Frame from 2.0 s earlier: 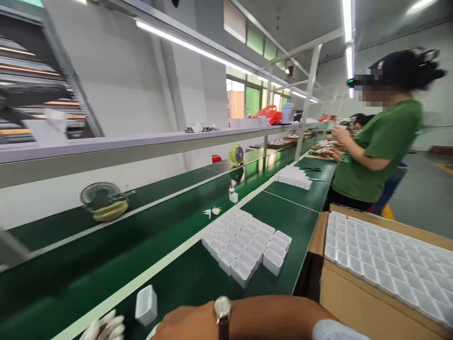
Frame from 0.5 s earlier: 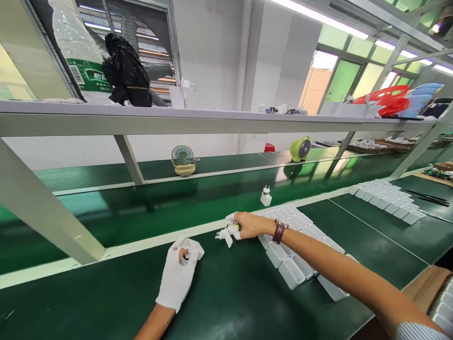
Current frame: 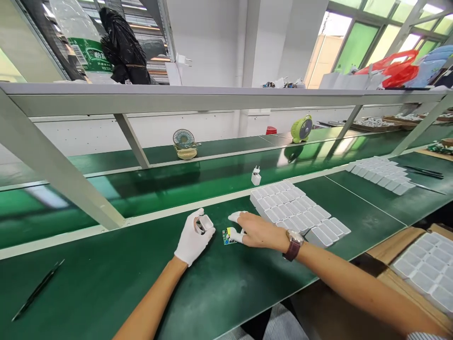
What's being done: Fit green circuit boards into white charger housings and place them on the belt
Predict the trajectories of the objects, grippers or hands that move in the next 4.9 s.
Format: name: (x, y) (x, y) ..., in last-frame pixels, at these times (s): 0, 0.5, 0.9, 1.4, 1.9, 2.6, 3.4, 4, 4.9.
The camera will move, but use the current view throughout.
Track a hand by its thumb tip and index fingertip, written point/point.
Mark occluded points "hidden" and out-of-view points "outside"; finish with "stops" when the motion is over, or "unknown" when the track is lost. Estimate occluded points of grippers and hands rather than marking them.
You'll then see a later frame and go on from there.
white charger housing: (205, 224) (207, 226) (200, 229) (209, 235) (211, 238) (211, 240) (215, 234) (217, 232) (215, 237)
green circuit board with white plug cap: (231, 236) (231, 233) (220, 213) (220, 230) (218, 234) (217, 236) (219, 230) (212, 225) (210, 229)
left hand: (211, 227)/(202, 211) (215, 235)/(202, 213) (208, 239)/(199, 215) (210, 245)/(208, 214) (213, 247)/(210, 215) (215, 246)/(211, 214) (219, 240)/(213, 216) (213, 228)/(211, 218) (209, 224)/(210, 217)
right hand: (235, 235)/(230, 220) (236, 240)/(230, 222) (222, 220)/(223, 204) (226, 238)/(220, 224) (224, 243)/(217, 228) (224, 244)/(217, 229) (224, 242)/(222, 220) (226, 238)/(219, 224) (222, 242)/(213, 235)

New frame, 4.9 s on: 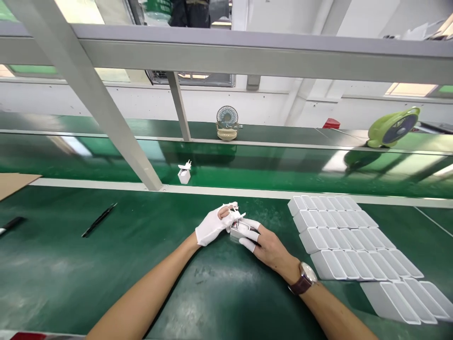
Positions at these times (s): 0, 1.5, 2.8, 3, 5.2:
white charger housing: (239, 231) (236, 241) (236, 231) (236, 231) (433, 204)
green circuit board with white plug cap: (235, 221) (233, 224) hidden hidden (427, 195)
right hand: (245, 240)/(237, 229) (244, 244)/(238, 229) (251, 228)/(244, 225) (252, 229)/(244, 224) unknown

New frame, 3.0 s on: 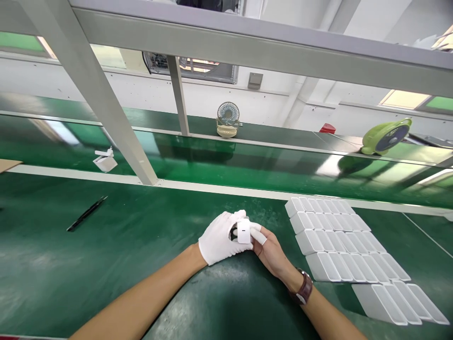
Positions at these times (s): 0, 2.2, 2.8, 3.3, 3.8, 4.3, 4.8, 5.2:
white charger housing: (243, 232) outside stops
white charger housing: (377, 303) (377, 303) (409, 293) (313, 238) (252, 202) stops
left hand: (250, 247)/(249, 219) (415, 331)/(445, 320) outside/(417, 334) unknown

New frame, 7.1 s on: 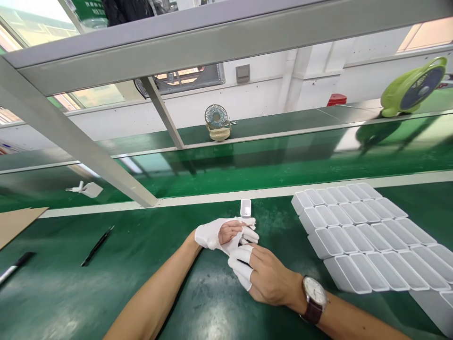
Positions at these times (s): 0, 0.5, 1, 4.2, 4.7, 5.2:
left hand: (236, 243)/(252, 226) (233, 238)/(250, 225) (215, 255)/(256, 225) unknown
right hand: (242, 275)/(232, 271) (243, 275)/(228, 264) (241, 271)/(231, 257) unknown

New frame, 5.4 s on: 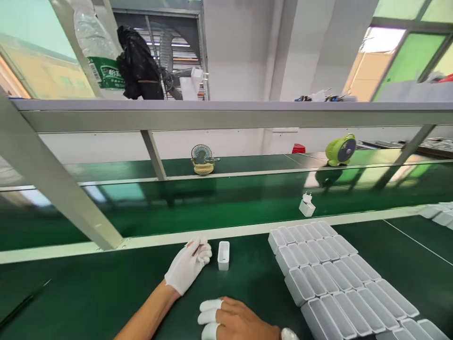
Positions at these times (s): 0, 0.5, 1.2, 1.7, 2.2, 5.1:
left hand: (203, 238)/(200, 246) (203, 236)/(204, 245) (228, 270)/(220, 236) (213, 242)/(215, 238) (214, 242)/(215, 239) (211, 241)/(213, 243)
right hand: outside/(213, 339) outside outside/(215, 337) outside/(216, 333) outside/(205, 331) unknown

